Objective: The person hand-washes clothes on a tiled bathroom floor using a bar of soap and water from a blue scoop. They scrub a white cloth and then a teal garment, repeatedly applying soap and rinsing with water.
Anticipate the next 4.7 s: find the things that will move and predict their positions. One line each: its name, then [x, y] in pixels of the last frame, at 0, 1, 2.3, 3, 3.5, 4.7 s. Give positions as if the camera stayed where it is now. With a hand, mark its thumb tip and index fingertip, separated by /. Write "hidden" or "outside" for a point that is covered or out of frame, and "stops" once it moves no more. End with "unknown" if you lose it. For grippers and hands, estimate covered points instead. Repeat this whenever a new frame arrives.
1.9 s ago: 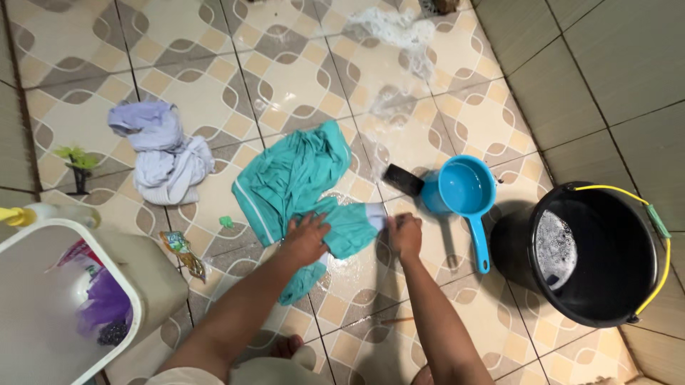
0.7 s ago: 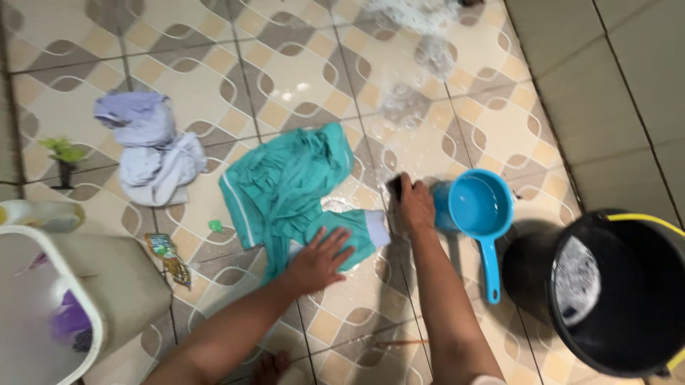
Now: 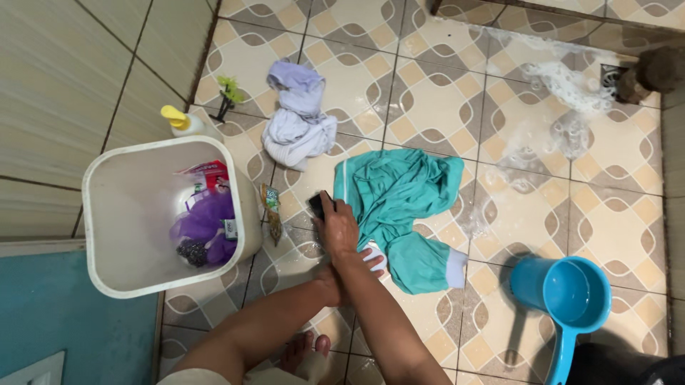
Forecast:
teal garment with white cuffs: [398, 203] [381, 201] [392, 197] [392, 199] stops
black scrub brush: [319, 206] [472, 287] [460, 280] [519, 267] [449, 276] [462, 273]
left hand: [372, 296]/[388, 268] [411, 283]/[415, 276] [445, 256]/[458, 230] stops
right hand: [317, 224]/[324, 194] [481, 280]/[481, 269] [462, 275]/[476, 266] [527, 274]/[516, 265] [447, 267]/[458, 259] [454, 262]/[467, 255]

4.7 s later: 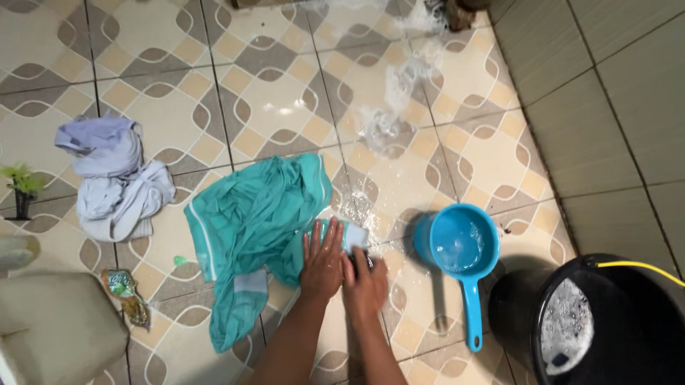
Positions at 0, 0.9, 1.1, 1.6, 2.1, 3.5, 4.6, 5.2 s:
black scrub brush: [363, 260] [366, 208] [365, 233] [366, 255] [393, 214] [363, 225] [357, 229] [361, 232]
left hand: [342, 253]/[339, 223] [344, 249]/[347, 215] [354, 239]/[349, 211] [353, 245]/[355, 215] [352, 244]/[346, 215] [350, 267]/[336, 227] [354, 272]/[341, 234] [354, 273]/[339, 233]
right hand: [348, 256]/[358, 242] [354, 200]/[364, 191] [350, 231]/[361, 218] [354, 242]/[363, 230] [385, 198]/[395, 189] [352, 225]/[357, 208] [339, 235]/[342, 212] [353, 227]/[361, 213]

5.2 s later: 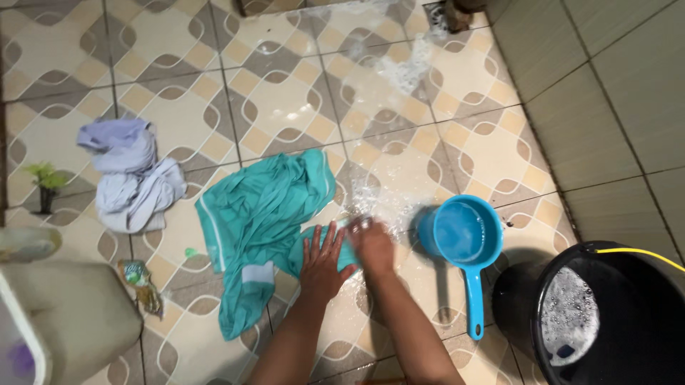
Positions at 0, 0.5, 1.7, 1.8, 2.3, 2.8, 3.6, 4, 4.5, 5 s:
black scrub brush: [362, 228] [399, 235] [373, 210] [354, 215] [377, 207] [360, 229] [346, 228] [349, 222] [346, 227] [353, 217]
left hand: [355, 268]/[340, 228] [352, 246]/[351, 243] [347, 261]/[327, 227] [347, 260]/[326, 225] [346, 263]/[326, 228] [344, 262]/[327, 225] [346, 266]/[327, 230] [345, 265]/[328, 225] [349, 264]/[332, 226] [349, 267]/[333, 226]
right hand: [354, 223]/[361, 209] [395, 226]/[397, 218] [361, 211]/[371, 199] [341, 219]/[346, 207] [365, 206]/[377, 193] [348, 234]/[352, 227] [335, 230]/[339, 216] [336, 225]/[342, 202] [338, 232]/[336, 210] [341, 216]/[349, 199]

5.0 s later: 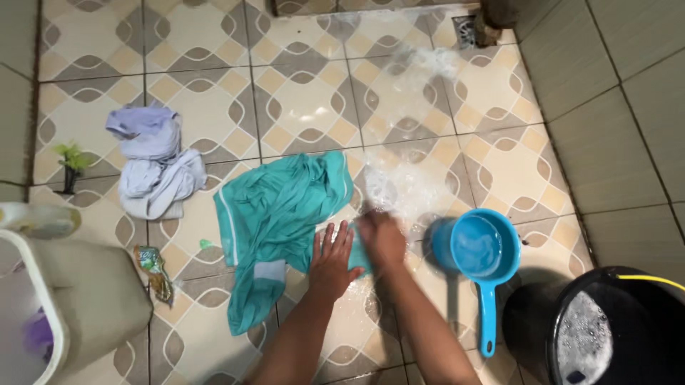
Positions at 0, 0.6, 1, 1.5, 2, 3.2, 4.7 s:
black scrub brush: [370, 221] [358, 228] [373, 220] [414, 240] [383, 246] [378, 223] [398, 207]
left hand: [363, 271]/[349, 230] [361, 275]/[349, 235] [365, 247]/[348, 219] [363, 275]/[371, 253] [372, 240]/[361, 212] [369, 245]/[367, 216] [375, 230]/[377, 201]
right hand: [359, 220]/[367, 204] [347, 233]/[353, 214] [362, 220]/[373, 212] [402, 233]/[412, 236] [373, 235]/[384, 223] [370, 220]/[379, 212] [387, 199]/[400, 191]

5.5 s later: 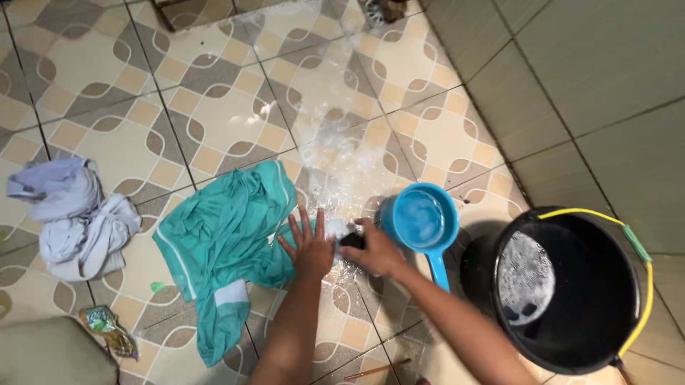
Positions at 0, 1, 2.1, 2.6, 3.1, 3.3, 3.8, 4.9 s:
teal garment with white cuffs: [227, 235] [241, 231] [237, 241] [232, 232] [236, 235] [237, 232] [237, 233] [231, 238]
black scrub brush: [352, 241] [346, 217] [326, 221] [337, 203] [317, 229] [354, 194] [320, 233] [351, 227]
left hand: [334, 238]/[319, 210] [317, 278]/[321, 249] [314, 281]/[327, 254] [308, 283]/[322, 255] [316, 279]/[325, 261] [308, 283]/[325, 255] [312, 282]/[324, 255] [318, 271]/[319, 267]
right hand: [343, 246]/[356, 226] [340, 222]/[339, 213] [324, 217]/[328, 209] [325, 212]/[327, 194] [304, 245]/[300, 224] [341, 200]/[347, 183] [312, 242]/[308, 222] [341, 239]/[352, 210]

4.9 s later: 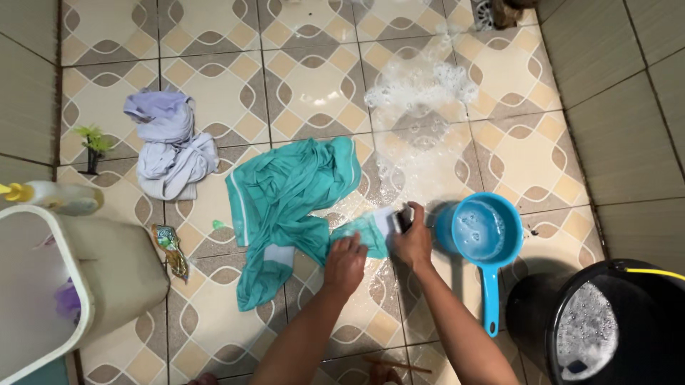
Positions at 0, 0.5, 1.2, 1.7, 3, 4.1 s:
teal garment with white cuffs: [289, 198] [290, 190] [288, 191] [287, 194] [314, 198] [323, 104]
black scrub brush: [405, 219] [355, 219] [348, 226] [415, 214] [418, 291] [418, 291]
left hand: [360, 253]/[362, 249] [337, 238]/[336, 247] [329, 241]/[331, 244] [367, 247]/[358, 219] [266, 194]/[256, 202] [178, 55]/[131, 52]
right hand: [392, 227]/[410, 203] [352, 215]/[354, 203] [338, 235]/[340, 215] [403, 206]/[413, 194] [434, 183]/[432, 167] [464, 183]/[466, 183]

